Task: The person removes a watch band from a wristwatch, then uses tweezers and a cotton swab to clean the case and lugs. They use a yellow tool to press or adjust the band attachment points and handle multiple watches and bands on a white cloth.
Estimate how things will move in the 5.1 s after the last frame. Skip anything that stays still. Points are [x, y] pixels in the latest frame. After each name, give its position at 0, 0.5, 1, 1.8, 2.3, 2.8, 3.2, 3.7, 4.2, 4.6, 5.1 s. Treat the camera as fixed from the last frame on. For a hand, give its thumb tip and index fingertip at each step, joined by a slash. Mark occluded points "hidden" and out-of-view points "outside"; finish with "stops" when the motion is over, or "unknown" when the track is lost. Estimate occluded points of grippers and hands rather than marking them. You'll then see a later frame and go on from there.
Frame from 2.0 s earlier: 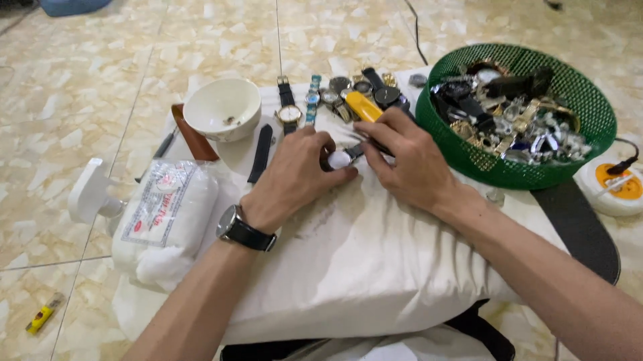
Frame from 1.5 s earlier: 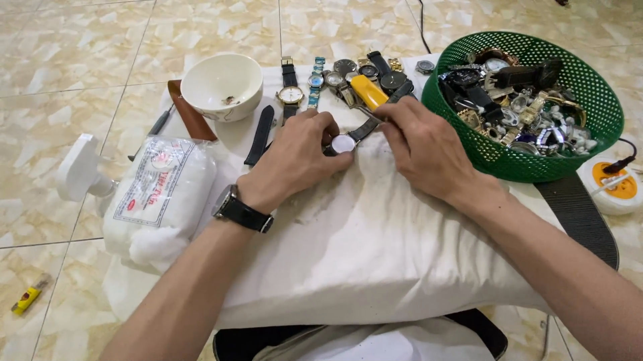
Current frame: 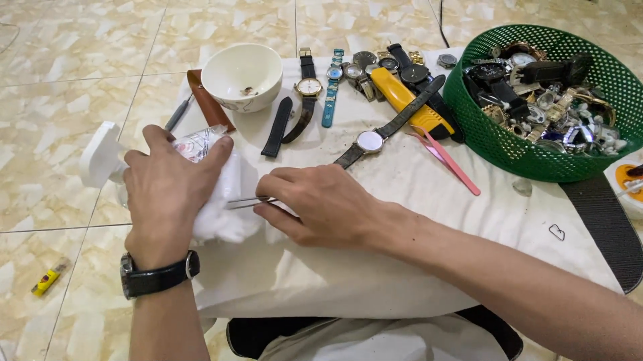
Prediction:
metal curved tweezers: [256, 201] [261, 211] [280, 209] [317, 128] [314, 140] [310, 148] [312, 143] [260, 124] [179, 135] [160, 143] [144, 125]
small white cotton tuft: hidden hidden [236, 213] [292, 127] [288, 137] [284, 147] [291, 142] [224, 139] [147, 136] [129, 147] [120, 130]
left hand: [227, 139]/[169, 143] [226, 136]/[168, 147] [227, 136]/[166, 145] [285, 150]/[274, 99] [269, 124]/[260, 144] [276, 139]/[273, 141] [287, 144]/[285, 150] [212, 113]/[227, 109] [141, 134]/[158, 114] [121, 146]/[138, 127] [105, 177]/[95, 184]
right hand: [257, 209]/[269, 201] [267, 214]/[288, 216] [281, 217]/[288, 218] [323, 134]/[325, 150] [318, 144]/[321, 165] [314, 153]/[318, 170] [321, 147]/[321, 165] [268, 129]/[276, 145] [183, 141]/[199, 144] [162, 148]/[181, 147] [148, 121]/[172, 135]

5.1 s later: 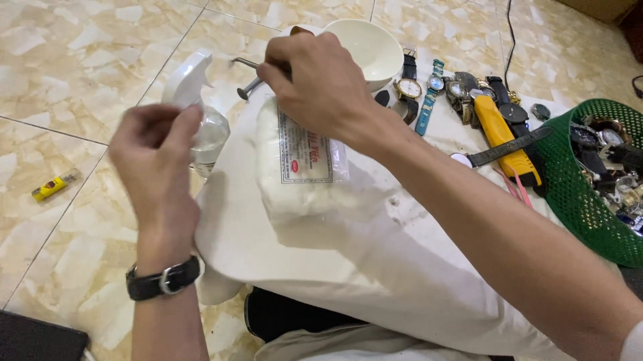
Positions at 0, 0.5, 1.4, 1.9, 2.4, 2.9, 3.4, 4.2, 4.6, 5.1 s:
silver wristwatch with dark leather strap: [460, 161] [460, 161] [460, 161] [460, 161] [460, 161] [462, 159] [475, 160] [472, 169] stops
metal curved tweezers: [255, 66] [235, 47] [226, 50] [276, 30] [480, 146] [478, 165] [481, 171] [476, 181] stops
small white cotton tuft: [231, 62] [220, 47] [211, 50] [254, 25] [457, 134] [453, 155] [459, 159] [457, 171] stops
left hand: [198, 106]/[183, 110] [223, 116]/[215, 79] [213, 115]/[217, 102] [159, 118]/[124, 61] [391, 110]/[394, 110] [446, 175]/[434, 146] [440, 178]/[426, 164] [447, 180]/[440, 167] stops
right hand: [263, 65]/[276, 88] [249, 46]/[255, 66] [240, 50]/[256, 70] [282, 32]/[298, 67] [485, 149]/[485, 159] [481, 168]/[486, 179] [487, 175]/[481, 179] [482, 185]/[480, 187] [485, 186]/[485, 196] [484, 184]/[489, 202]

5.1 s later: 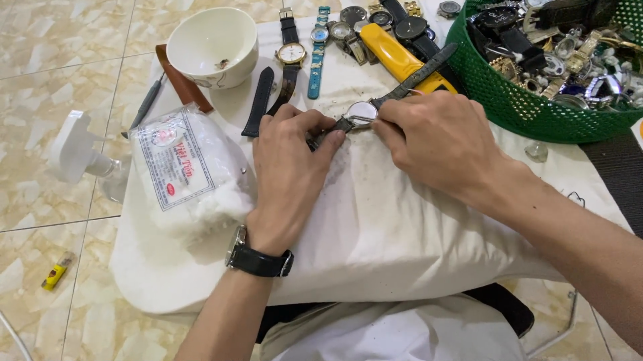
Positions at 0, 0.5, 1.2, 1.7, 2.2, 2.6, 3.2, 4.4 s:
metal curved tweezers: [371, 120] [377, 125] [380, 124] [377, 124] [371, 119] [373, 122] [383, 127] [380, 123]
small white cotton tuft: [348, 118] [352, 124] hidden hidden [347, 117] [350, 121] [358, 129] [358, 123]
left hand: [338, 133]/[331, 126] [338, 132]/[333, 125] [345, 131]/[349, 121] [346, 130]/[350, 121] [345, 132]/[338, 113] [343, 130]/[342, 120] stops
right hand: [378, 121]/[395, 136] [382, 128]/[390, 132] [384, 129]/[392, 131] [384, 128]/[391, 129] [376, 120]/[388, 129] [379, 123]/[391, 131] [388, 129]/[402, 137] [383, 127]/[394, 131]

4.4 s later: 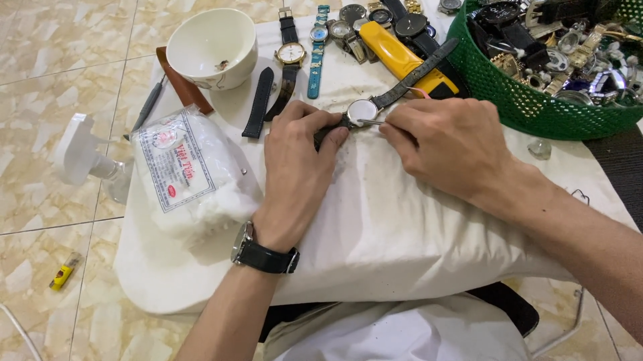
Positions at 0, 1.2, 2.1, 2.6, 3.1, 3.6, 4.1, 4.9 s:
silver wristwatch with dark leather strap: [362, 112] [362, 113] [362, 114] [362, 114] [360, 108] [349, 106] [345, 104] [344, 101]
metal curved tweezers: [379, 122] [378, 113] [381, 109] [382, 111] [405, 141] stops
small white cotton tuft: [358, 122] [357, 109] [357, 104] [356, 105] [354, 140] [354, 140] [354, 140] hidden
yellow utility knife: [405, 60] [405, 60] [405, 60] [405, 60] [405, 60] [387, 46] [378, 71] [361, 122]
left hand: [344, 130]/[341, 117] [344, 130]/[339, 116] [345, 131]/[339, 114] [345, 131]/[336, 114] [332, 129]/[325, 118] [326, 120]/[326, 111] [328, 122]/[325, 119] [321, 120]/[317, 124]
right hand: [383, 125]/[394, 130] [386, 120]/[396, 125] [393, 119]/[391, 113] [391, 119]/[389, 105] [401, 125]/[404, 115] [395, 59]/[413, 60] unknown

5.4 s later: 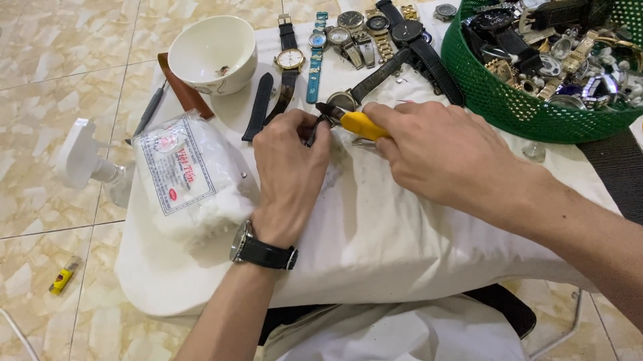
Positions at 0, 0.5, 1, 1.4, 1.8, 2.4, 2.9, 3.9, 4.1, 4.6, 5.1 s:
yellow utility knife: [364, 124] [355, 125] [352, 125] [358, 122] [359, 121] [349, 122] [347, 119] [337, 115] stops
right hand: [380, 137]/[375, 123] [388, 140]/[372, 122] [389, 138]/[368, 115] [377, 134]/[351, 103] [373, 147]/[378, 108] [386, 143]/[349, 102] [400, 136]/[349, 97] [390, 142]/[343, 92] [398, 139]/[347, 94] [392, 151]/[352, 104] [390, 152]/[354, 109]

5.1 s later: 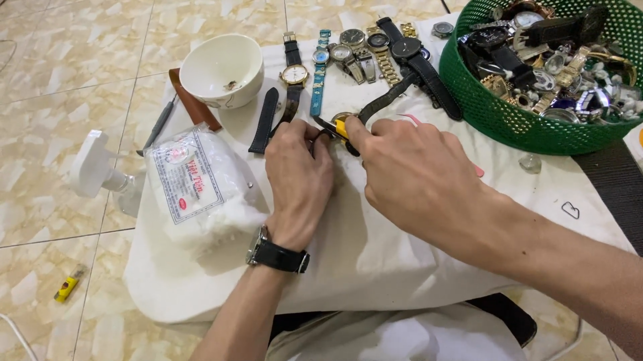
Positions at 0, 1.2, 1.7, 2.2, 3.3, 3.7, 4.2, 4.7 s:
yellow utility knife: [344, 131] [342, 132] [351, 135] [351, 135] [350, 137] [348, 140] [351, 141] [358, 150]
right hand: [390, 165]/[356, 123] [387, 164]/[350, 118] [402, 173]/[365, 129] [401, 173]/[362, 129] [380, 171]/[368, 150] [376, 170]/[372, 151] [376, 166]/[372, 157] [377, 178]/[374, 159]

